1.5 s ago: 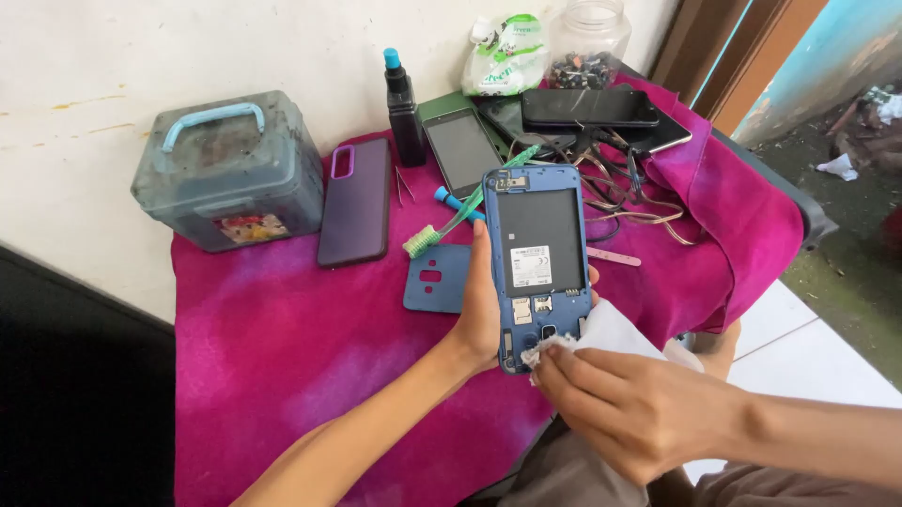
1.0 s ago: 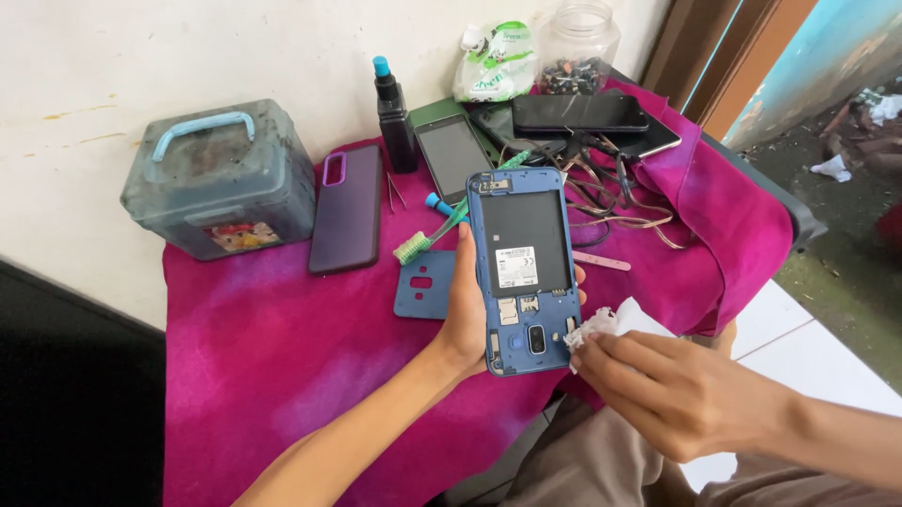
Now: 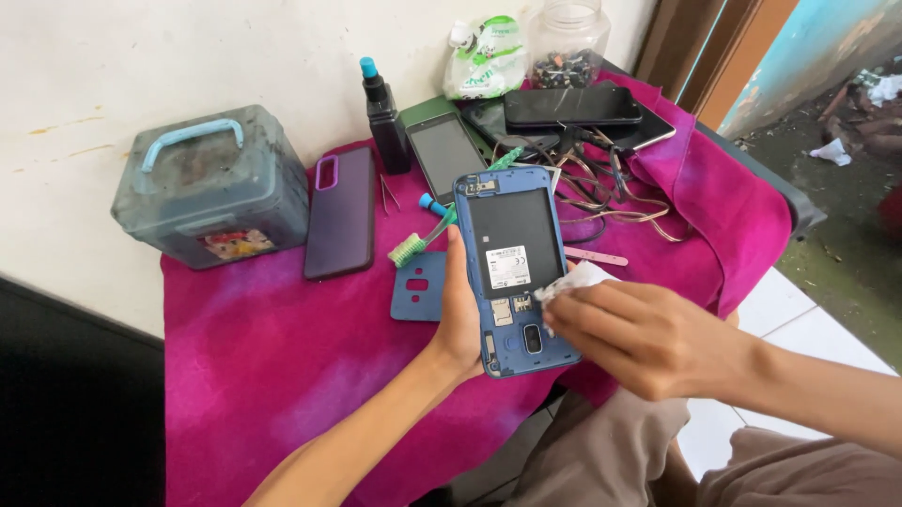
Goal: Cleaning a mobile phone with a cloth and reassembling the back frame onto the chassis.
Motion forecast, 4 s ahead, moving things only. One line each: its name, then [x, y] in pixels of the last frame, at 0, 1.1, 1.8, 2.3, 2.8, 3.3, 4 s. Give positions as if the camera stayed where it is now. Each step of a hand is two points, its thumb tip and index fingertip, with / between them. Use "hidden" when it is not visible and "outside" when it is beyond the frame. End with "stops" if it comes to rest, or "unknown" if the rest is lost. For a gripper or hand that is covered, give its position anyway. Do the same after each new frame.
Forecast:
blue phone with open back: [517, 272] [528, 281] [510, 262] [413, 200] [429, 213] [432, 229] [439, 217]
white tissue cloth: [575, 280] [538, 212] [602, 219] [630, 114] [618, 120] [625, 125] [625, 125]
left hand: [453, 230]/[549, 233] [462, 231]/[573, 264] [448, 207]/[553, 236] [348, 148]/[454, 159] [365, 154]/[476, 180] [374, 169]/[482, 195] [415, 174]/[470, 172]
right hand: [572, 343]/[553, 315] [564, 236]/[540, 222] [554, 173]/[547, 176] [622, 139]/[613, 103] [616, 108]/[609, 91] [521, 259]/[510, 263] [511, 254]/[505, 252]

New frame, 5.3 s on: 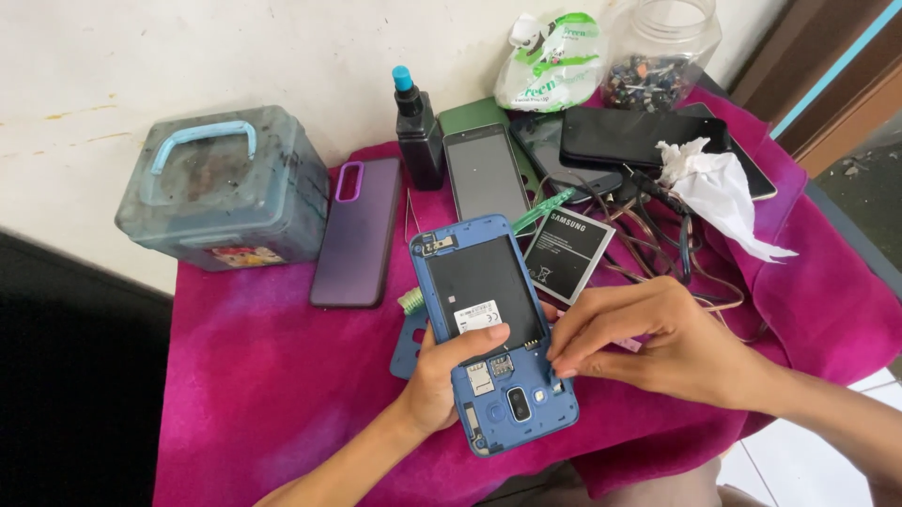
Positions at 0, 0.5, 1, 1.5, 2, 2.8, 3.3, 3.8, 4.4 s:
blue phone with open back: [493, 335] [494, 339] [489, 332] [477, 326] [470, 325] [475, 332] [483, 339] stops
left hand: [509, 329]/[537, 302] [511, 332]/[540, 304] [496, 322]/[524, 286] [492, 321]/[514, 280] [492, 325]/[509, 282] [497, 334]/[518, 295] [477, 323]/[532, 309] [444, 307]/[528, 304] [433, 301]/[535, 302]
right hand: [563, 377]/[553, 376] [561, 392]/[557, 391] [581, 387]/[549, 382] [575, 406]/[559, 373] [564, 384]/[557, 359] [552, 375]/[556, 358] [554, 392]/[571, 349] [552, 405]/[584, 337] [552, 388]/[584, 347]

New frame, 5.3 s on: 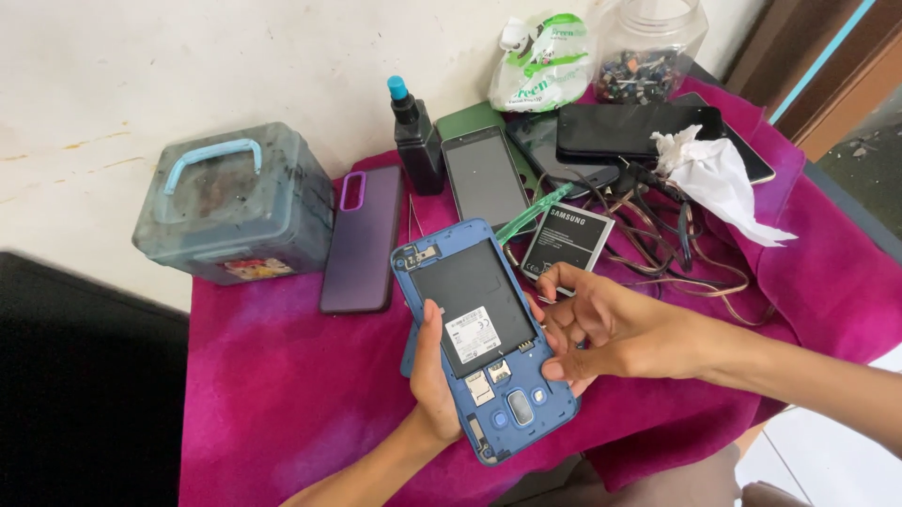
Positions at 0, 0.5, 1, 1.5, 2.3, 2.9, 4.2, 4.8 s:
blue phone with open back: [485, 341] [475, 341] [481, 342] [474, 342] [474, 337] [474, 326] [479, 337] [483, 338]
left hand: [429, 300]/[538, 317] [420, 298]/[524, 300] [421, 303]/[530, 311] [414, 302]/[514, 299] [419, 301]/[526, 307] [412, 281]/[515, 285] [430, 296]/[524, 300] [428, 295]/[534, 312]

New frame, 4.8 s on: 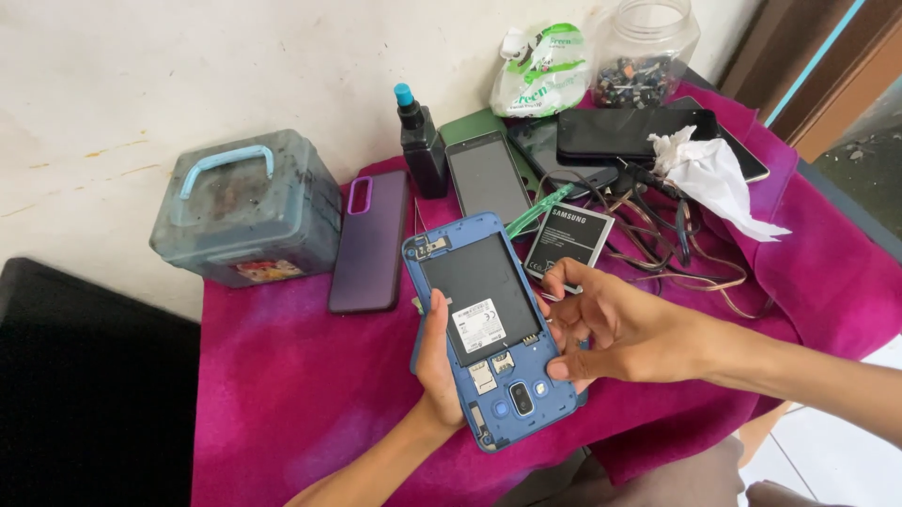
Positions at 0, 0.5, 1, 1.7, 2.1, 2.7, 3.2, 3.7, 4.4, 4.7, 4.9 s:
blue phone with open back: [489, 331] [485, 328] [480, 325] [466, 326] [455, 327] [454, 331] [452, 331] [455, 326] [461, 319] stops
small blue plastic cover piece: hidden hidden [550, 362] [549, 350] [542, 343] [541, 341] [538, 339] [542, 326] [555, 298] [550, 310] [549, 314]
left hand: [435, 290]/[538, 305] [429, 288]/[522, 287] [420, 289]/[516, 281] [412, 314]/[509, 285] [406, 328]/[496, 281] [414, 343]/[492, 287] [414, 343]/[490, 285] [407, 326]/[485, 278] [488, 327]/[476, 261] [493, 337]/[476, 263] [494, 337]/[484, 270]
right hand: [549, 373]/[554, 311] [550, 373]/[559, 301] [561, 384]/[528, 351] [556, 375]/[547, 341] [543, 363]/[543, 333] [540, 360]/[546, 341] [535, 352]/[550, 342] [551, 342]/[543, 332] [560, 312]/[556, 284] [556, 323]/[547, 309] [550, 328]/[542, 311]

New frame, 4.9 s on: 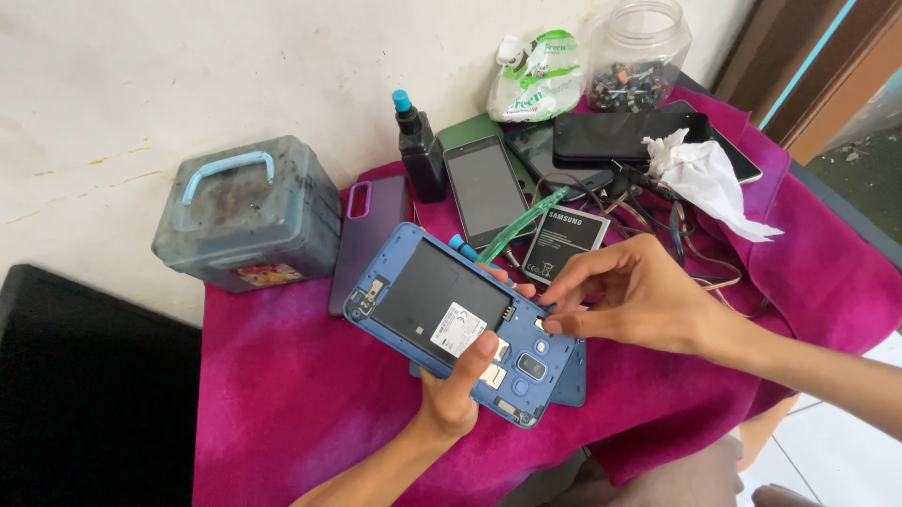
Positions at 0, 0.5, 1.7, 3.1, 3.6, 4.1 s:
blue phone with open back: [461, 324] [462, 327] [495, 335] [539, 319] stops
small blue plastic cover piece: [545, 313] [557, 284] hidden [527, 255] [494, 258] [486, 263]
left hand: [490, 335]/[480, 270] [482, 333]/[491, 277] [596, 398]/[507, 260] [505, 311]/[534, 278] [503, 313]/[524, 264] [504, 314]/[518, 256]
right hand: [546, 327]/[539, 310] [568, 290]/[558, 286] [554, 269]/[551, 271] [534, 276]/[526, 247] [520, 277]/[503, 266] [504, 282]/[493, 269]

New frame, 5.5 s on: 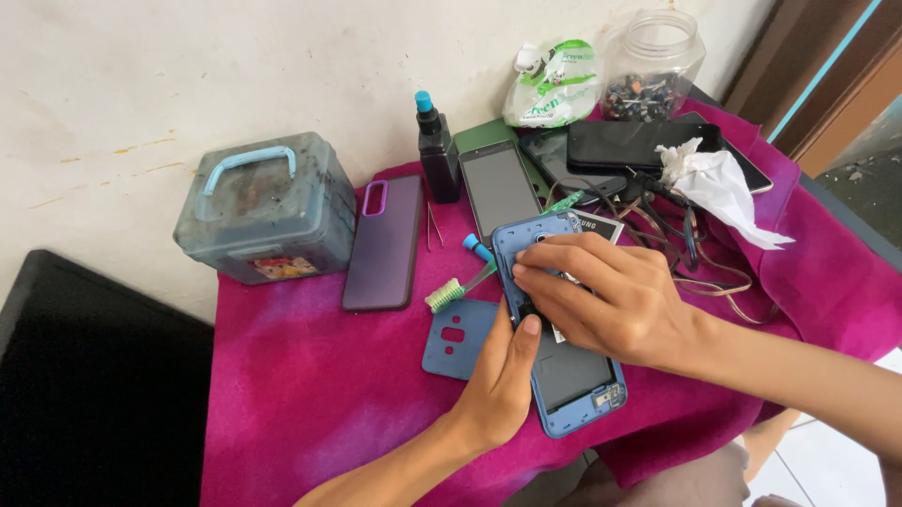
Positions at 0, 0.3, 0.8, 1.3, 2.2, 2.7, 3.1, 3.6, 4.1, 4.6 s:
blue phone with open back: [560, 324] [562, 325] [571, 332] [576, 345] [579, 347] [584, 358] [579, 350] [582, 354] [572, 338] [571, 339]
small blue plastic cover piece: [513, 265] [519, 262] [529, 259] [540, 267] hidden hidden hidden hidden [538, 266] [538, 278]
left hand: [534, 315]/[533, 252] [538, 317]/[548, 264] [539, 314]/[563, 283] [545, 314]/[579, 289] [545, 314]/[578, 290] [552, 316]/[586, 291] [552, 311]/[580, 273] [553, 314]/[566, 267] [536, 315]/[564, 288] [539, 320]/[564, 284]
right hand: [527, 288]/[523, 272] [537, 285]/[533, 272] [547, 263]/[523, 248] [552, 271]/[533, 267] [540, 270]/[523, 254] [543, 277]/[537, 231] [537, 274]/[515, 281] [543, 290]/[515, 278] [543, 291]/[537, 238] [543, 298]/[541, 264]

